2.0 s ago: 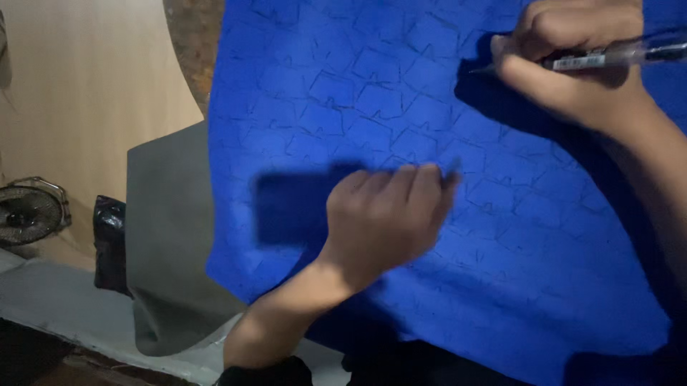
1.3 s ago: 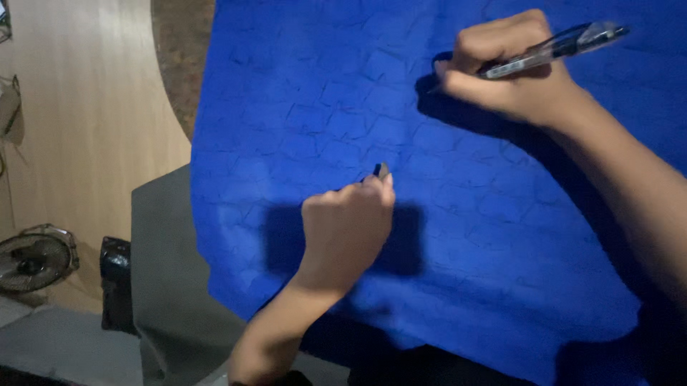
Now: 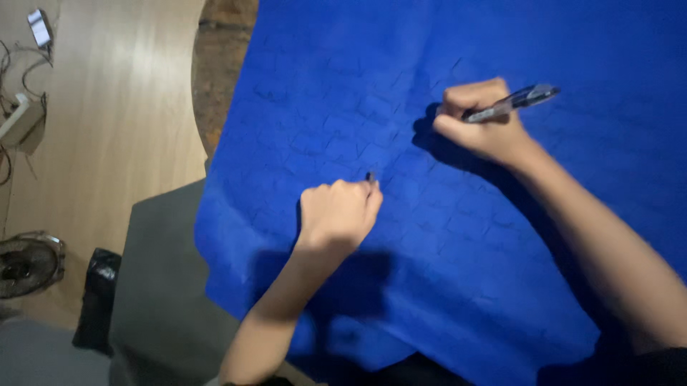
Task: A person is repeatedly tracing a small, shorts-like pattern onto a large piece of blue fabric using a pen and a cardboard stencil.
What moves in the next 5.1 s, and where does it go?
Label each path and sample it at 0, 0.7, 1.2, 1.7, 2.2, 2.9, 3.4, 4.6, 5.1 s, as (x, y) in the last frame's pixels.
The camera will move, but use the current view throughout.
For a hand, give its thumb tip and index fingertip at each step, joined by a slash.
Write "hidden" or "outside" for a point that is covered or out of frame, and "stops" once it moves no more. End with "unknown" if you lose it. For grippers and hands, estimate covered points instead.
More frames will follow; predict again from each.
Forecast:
black and clear pen: (500, 107) (495, 114) (506, 117) (502, 120) (483, 136) (474, 136) (460, 142) (494, 114) (482, 128)
small cardboard stencil: (370, 178) (373, 169) (369, 177) (364, 171) (368, 173) (361, 166) (370, 170) (379, 178) (372, 173)
left hand: (375, 189)/(361, 204) (377, 178)/(361, 193) (373, 185)/(355, 200) (366, 176)/(354, 195) (367, 180)/(358, 200) (369, 171)/(354, 183) (371, 178)/(359, 186) (379, 175)/(366, 202) (374, 179)/(362, 199)
right hand: (425, 120)/(463, 132) (429, 116)/(464, 131) (430, 124)/(470, 139) (429, 125)/(471, 139) (415, 135)/(451, 151) (409, 135)/(441, 150) (400, 143)/(433, 154) (425, 120)/(470, 131) (413, 129)/(458, 142)

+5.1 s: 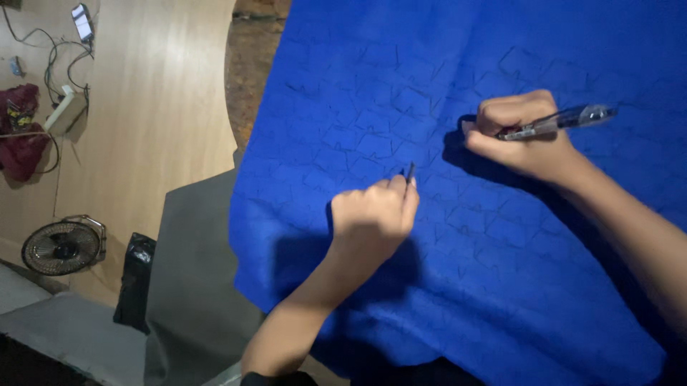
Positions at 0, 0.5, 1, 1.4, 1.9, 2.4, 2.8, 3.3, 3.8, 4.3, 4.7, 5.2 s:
black and clear pen: (542, 127) (558, 112) (550, 126) (512, 128) (515, 127) (517, 125) (512, 130) (509, 137) (554, 101) (615, 55) (552, 100) (548, 109)
small cardboard stencil: (410, 173) (402, 175) (418, 186) (418, 182) (416, 184) (416, 178) (420, 170) (408, 166) (420, 177) (423, 176) (418, 190) (424, 171)
left hand: (412, 179)/(398, 200) (400, 190)/(391, 203) (411, 197)/(400, 208) (413, 195)/(403, 197) (407, 187)/(383, 176) (407, 185)/(397, 187) (408, 181)/(399, 184) (404, 174)/(396, 171) (417, 184)/(403, 189) (427, 188)/(404, 194) (421, 201)/(404, 197) (428, 183)/(402, 188)
right hand: (459, 126)/(512, 141) (474, 121)/(518, 138) (464, 134)/(510, 149) (440, 132)/(477, 145) (442, 128)/(478, 142) (443, 123)/(475, 142) (439, 129)/(472, 147) (438, 139)/(477, 149) (479, 101)/(489, 121) (526, 43)/(563, 69) (478, 98)/(511, 116) (473, 102)/(517, 124)

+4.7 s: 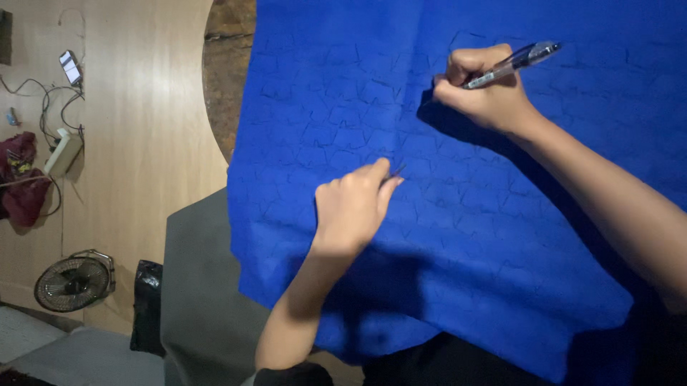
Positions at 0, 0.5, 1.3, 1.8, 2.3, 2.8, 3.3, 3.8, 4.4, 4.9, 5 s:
black and clear pen: (501, 71) (498, 79) (518, 62) (516, 64) (515, 68) (528, 232) (562, 162) (503, 134) (514, 116) (525, 104) (520, 110)
small cardboard stencil: (395, 172) (395, 152) (381, 152) (400, 161) (388, 166) (422, 231) (413, 184) (403, 179) (409, 156) (426, 151) (424, 159)
large blue fabric: (456, 172) (456, 172) (456, 172) (456, 172) (450, 174) (471, 170) (482, 207) (457, 205) stops
left hand: (399, 181)/(383, 180) (399, 162)/(377, 171) (388, 158)/(370, 178) (399, 172)/(384, 175) (384, 180)/(381, 173) (414, 247)/(412, 229) (410, 199)/(401, 195) (400, 191)/(389, 198) (404, 172)/(397, 161) (408, 184)/(426, 155) (409, 190)/(424, 165)
right hand: (437, 79)/(468, 91) (432, 83)/(473, 97) (458, 70)/(489, 82) (459, 71)/(485, 83) (468, 39)/(483, 77) (466, 216)/(491, 237) (513, 131)/(506, 177) (435, 123)/(459, 132) (476, 78)/(484, 105) (479, 72)/(487, 99) (466, 84)/(482, 106)

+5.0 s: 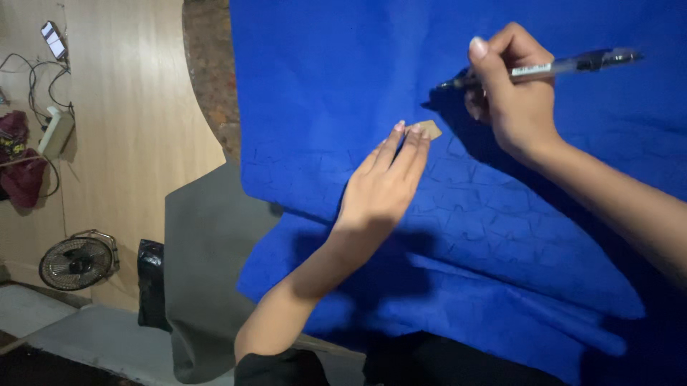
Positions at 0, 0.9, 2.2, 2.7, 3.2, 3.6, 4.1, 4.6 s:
black and clear pen: (537, 71) (538, 78) (531, 118) (533, 117) (511, 101) (497, 113) (523, 97) (486, 119)
small cardboard stencil: (427, 131) (442, 140) (429, 140) (430, 139) (425, 141) (422, 143) (426, 139) (427, 152)
left hand: (410, 166)/(426, 137) (428, 162)/(445, 140) (435, 176)/(440, 152) (433, 176)/(440, 151) (438, 180)/(440, 153) (442, 181)/(444, 155) (442, 175)/(442, 147) (443, 177)/(443, 171)
right hand: (476, 41)/(493, 68) (442, 82)/(476, 86) (450, 118)/(499, 132) (449, 117)/(502, 128) (435, 103)/(477, 122) (417, 110)/(466, 125) (449, 111)/(487, 122) (422, 125)/(455, 136)

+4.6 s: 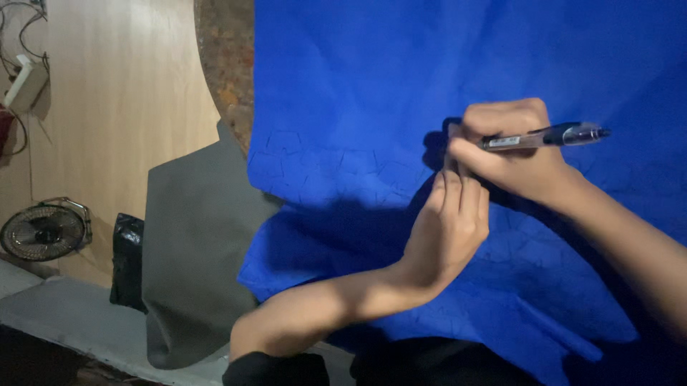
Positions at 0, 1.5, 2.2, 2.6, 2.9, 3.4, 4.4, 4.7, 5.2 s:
black and clear pen: (530, 139) (558, 163) (524, 175) (527, 174) (552, 165) (560, 180) (549, 198) (554, 193) (556, 191)
small cardboard stencil: (453, 164) (452, 148) (443, 147) (442, 149) (450, 153) stops
left hand: (468, 193)/(467, 185) (449, 150)/(449, 101) (442, 147)/(437, 86) (444, 147)/(434, 86) (450, 148)/(454, 110) (453, 149)/(456, 145) stops
right hand: (456, 136)/(493, 154) (458, 142)/(509, 172) (444, 158)/(485, 174) (448, 161)/(492, 175) (461, 156)/(497, 176) (469, 150)/(500, 179) (469, 152)/(500, 182) (470, 151)/(512, 183) (471, 154)/(509, 184)

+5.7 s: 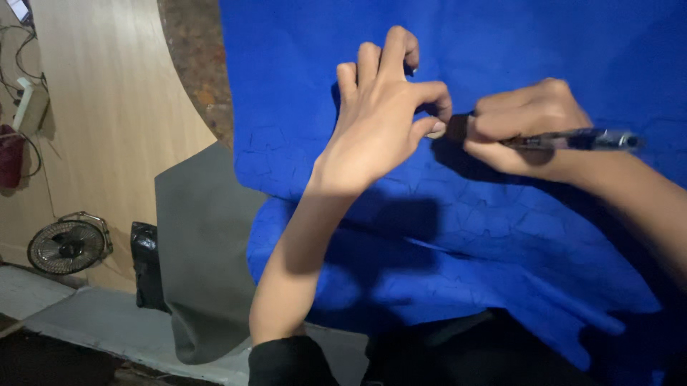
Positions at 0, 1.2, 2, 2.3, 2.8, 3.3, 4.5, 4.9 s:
black and clear pen: (560, 140) (597, 93) (586, 126) (568, 126) (560, 136) (559, 118) (602, 110) (589, 125)
small cardboard stencil: (447, 129) (421, 106) (444, 123) (435, 127) stops
left hand: (437, 124)/(440, 124) (421, 122)/(427, 98) (442, 151)/(445, 114) (440, 169)/(445, 117) (440, 172)/(444, 117) (444, 172)/(444, 120) (441, 165)/(441, 120) (439, 165)/(438, 120)
right hand: (461, 130)/(515, 147) (480, 86)/(514, 101) (466, 124)/(528, 143) (457, 126)/(515, 142) (457, 136)/(499, 153) (458, 128)/(513, 140) (484, 110)/(548, 129) (475, 124)/(537, 138)

